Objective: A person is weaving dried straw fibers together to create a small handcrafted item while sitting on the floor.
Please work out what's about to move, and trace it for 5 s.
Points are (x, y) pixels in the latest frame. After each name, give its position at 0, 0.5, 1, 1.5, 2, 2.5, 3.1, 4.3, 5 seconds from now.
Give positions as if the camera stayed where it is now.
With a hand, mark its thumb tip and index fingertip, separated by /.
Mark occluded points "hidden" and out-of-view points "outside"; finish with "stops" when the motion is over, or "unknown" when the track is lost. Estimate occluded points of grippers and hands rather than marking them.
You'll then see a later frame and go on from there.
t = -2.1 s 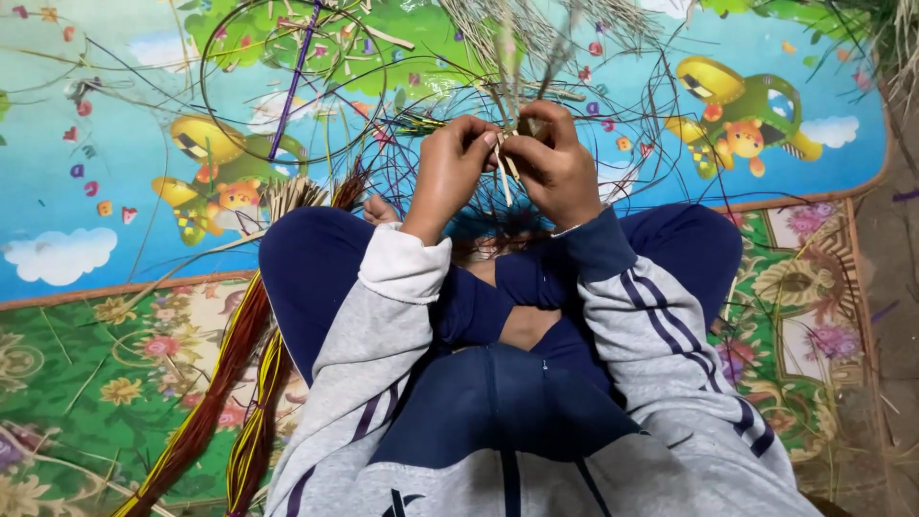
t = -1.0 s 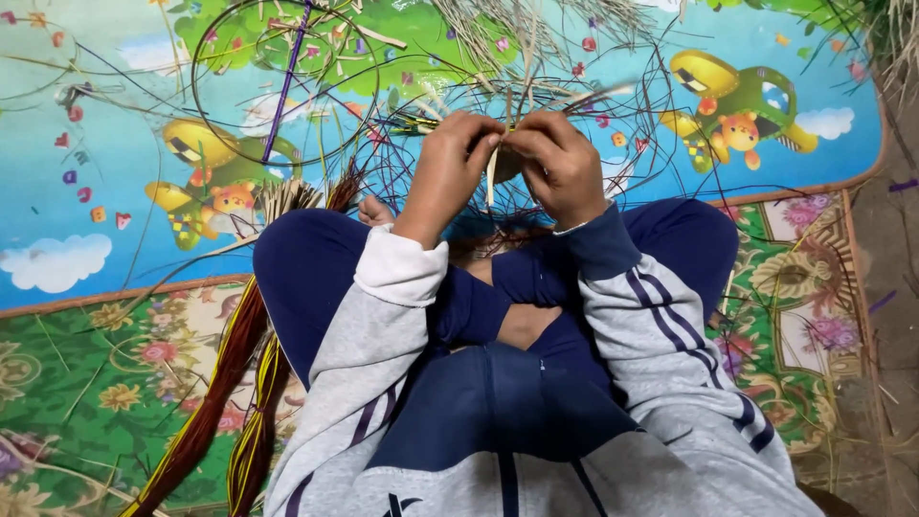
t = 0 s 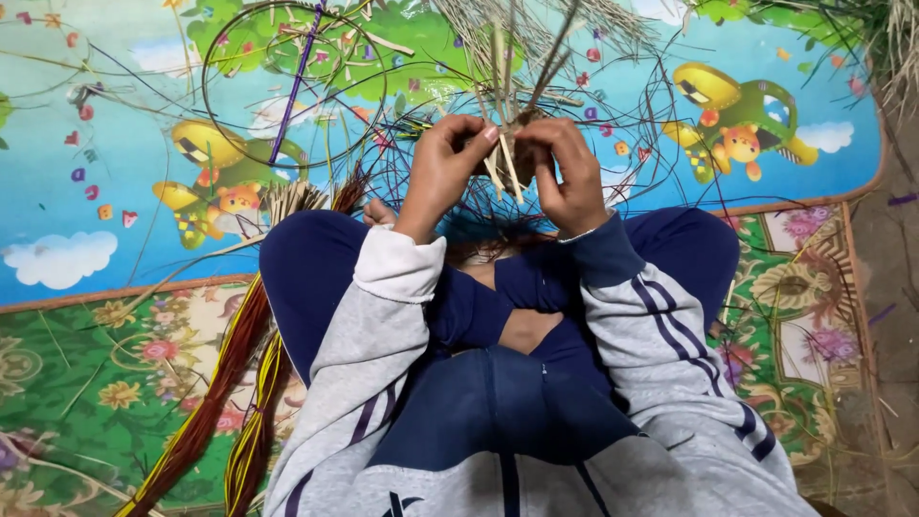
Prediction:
left hand: (493, 134)/(489, 136) (519, 153)/(513, 139) (507, 140)/(508, 130) (506, 139)/(503, 136) (507, 140)/(504, 131) (502, 142)/(500, 131) (493, 132)/(503, 141) (488, 139)/(503, 131) (483, 146)/(497, 146)
right hand: (536, 145)/(516, 136) (521, 134)/(518, 126) (519, 133)/(518, 127) (514, 146)/(507, 151) (517, 136)/(514, 122) (513, 139)/(508, 130) (508, 146)/(503, 142) (513, 135)/(508, 116) (501, 164)/(496, 156)

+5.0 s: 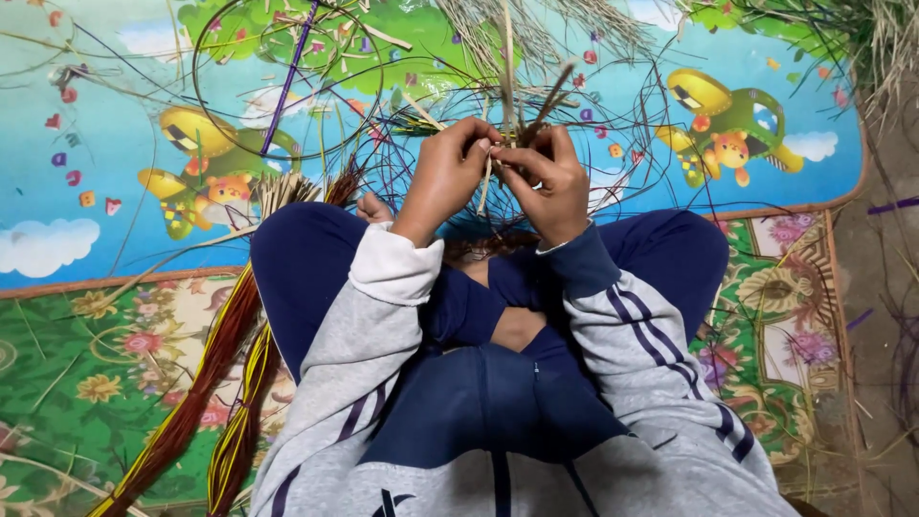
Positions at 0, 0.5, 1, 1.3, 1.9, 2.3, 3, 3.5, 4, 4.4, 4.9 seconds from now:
small woven straw piece: (507, 149) (508, 154) (509, 159) (516, 168) (514, 157) (515, 161) (511, 152) (507, 159) (513, 165) stops
left hand: (483, 143)/(497, 143) (490, 138)/(494, 140) (503, 141)/(502, 139) (515, 156)/(514, 141) (506, 146)/(513, 140) (509, 148)/(516, 140) (491, 134)/(495, 138) (494, 136)/(501, 130) (508, 151)/(515, 142) (511, 150)/(519, 140) (502, 135)/(502, 133)
right hand: (501, 161)/(497, 153) (515, 160)/(506, 154) (517, 154)/(512, 151) (524, 138)/(519, 135) (521, 140)/(526, 127) (521, 141)/(526, 133) (505, 160)/(493, 156) (532, 149)/(512, 144) (520, 142)/(519, 133) (535, 132)/(529, 114) (521, 144)/(518, 136)

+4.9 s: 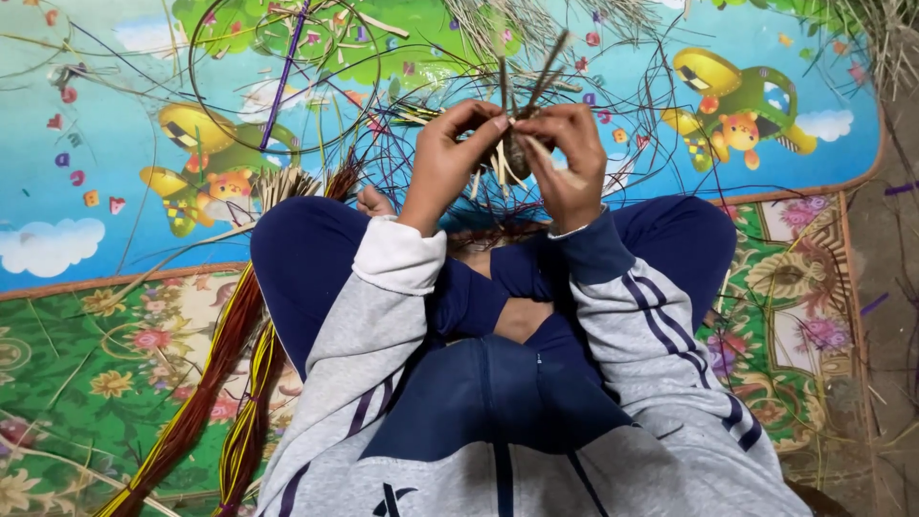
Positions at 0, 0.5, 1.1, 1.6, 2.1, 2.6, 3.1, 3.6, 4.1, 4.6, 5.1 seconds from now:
small woven straw piece: (517, 149) (517, 144) (520, 161) (514, 169) (520, 172) (520, 164) (512, 143) (514, 144) (517, 147) (507, 170) (507, 163)
left hand: (501, 123)/(501, 121) (502, 123)/(494, 122) (524, 174)/(498, 87) (489, 140)/(490, 108) (513, 161)/(512, 136) (513, 147)/(505, 131) (500, 132)/(497, 124) (504, 138)/(509, 131) (508, 142)/(513, 137) (506, 156)/(504, 144) (497, 135)/(488, 130)
right hand: (520, 132)/(517, 123) (544, 134)/(553, 112) (529, 135)/(528, 133) (516, 144)/(517, 135) (510, 141)/(519, 132) (518, 137)/(557, 111) (521, 127)/(518, 121) (522, 129)/(513, 118) (522, 130)/(516, 123) (507, 145)/(498, 140) (516, 141)/(508, 130)

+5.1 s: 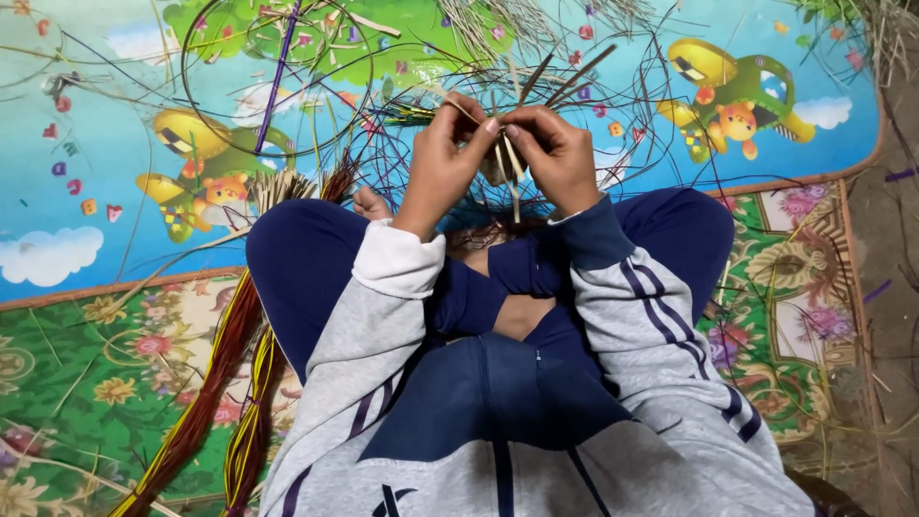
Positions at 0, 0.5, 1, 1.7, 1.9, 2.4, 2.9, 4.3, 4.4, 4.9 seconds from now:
small woven straw piece: (504, 155) (506, 152) (511, 163) (515, 168) (508, 165) (512, 171) (509, 166) (517, 175) (516, 178) (515, 185)
left hand: (493, 127)/(483, 122) (449, 99)/(412, 82) (502, 142)/(506, 135) (501, 147)/(505, 149) (492, 140)/(497, 147) (495, 132)/(491, 135) (486, 137)/(489, 137) (503, 148)/(508, 147) (502, 151)/(508, 152) (501, 156)/(502, 158)
right hand: (512, 133)/(504, 121) (519, 124)/(520, 119) (513, 135)/(515, 127) (509, 129)/(509, 109) (504, 149)/(497, 138) (501, 157)/(500, 148) (516, 157)/(512, 132) (519, 131)/(522, 115) (518, 130)/(520, 122) (513, 132)/(514, 125)

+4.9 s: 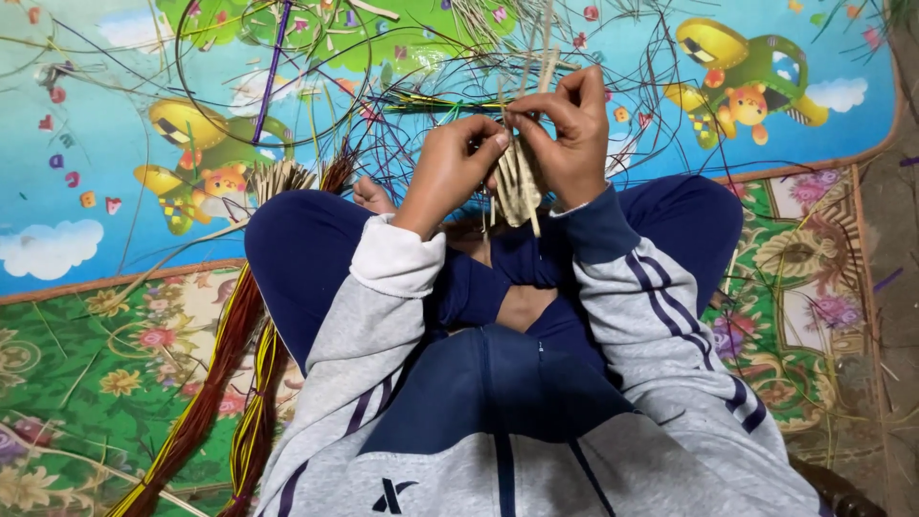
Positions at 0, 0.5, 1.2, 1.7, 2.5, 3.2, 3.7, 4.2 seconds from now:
small woven straw piece: (517, 174) (516, 164) (516, 163) (515, 149) (501, 144) (510, 169) (501, 162) (500, 166)
left hand: (502, 143)/(503, 145) (495, 126)/(498, 128) (510, 137)/(507, 130) (497, 141)/(503, 119) (493, 128)/(489, 117) (508, 146)/(507, 129) (503, 144)/(493, 134) (502, 154)/(493, 107)
right hand: (514, 118)/(515, 111) (515, 150)/(505, 139) (523, 121)/(524, 114) (516, 122)/(520, 117) (529, 128)/(532, 113) (533, 109)/(534, 110) (517, 125)/(522, 103) (519, 126)/(515, 112)

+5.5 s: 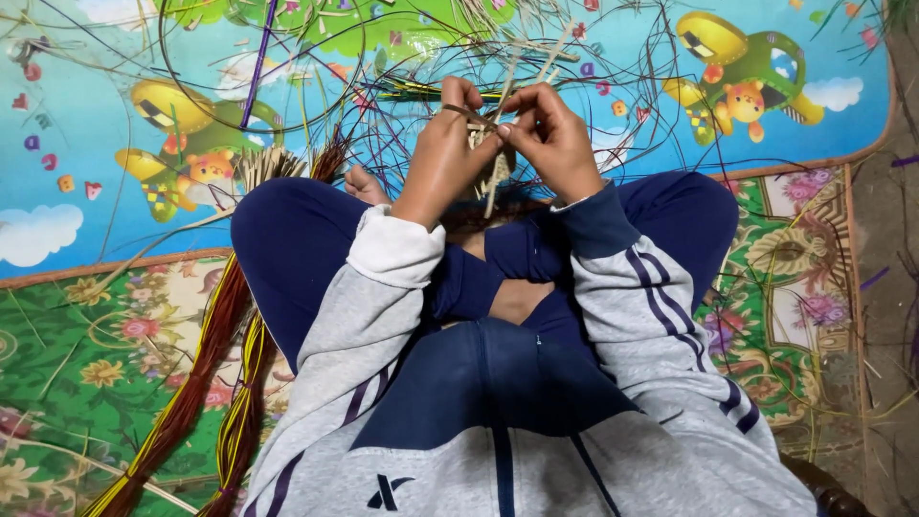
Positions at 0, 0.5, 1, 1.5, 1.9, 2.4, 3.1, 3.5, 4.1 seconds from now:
left hand: (498, 137)/(475, 102) (516, 131)/(446, 43) (487, 130)/(489, 131) (481, 124)/(480, 123) (485, 124)/(485, 126) (489, 132)/(488, 131) (477, 109)/(482, 121) (477, 113)/(481, 123) (486, 128)/(481, 127)
right hand: (504, 131)/(508, 104) (513, 126)/(515, 130) (506, 128)/(512, 126) (503, 121)/(493, 112) (533, 94)/(509, 75) (506, 124)/(507, 119) (498, 126)/(502, 118) (519, 128)/(506, 103) (507, 138)/(502, 133)

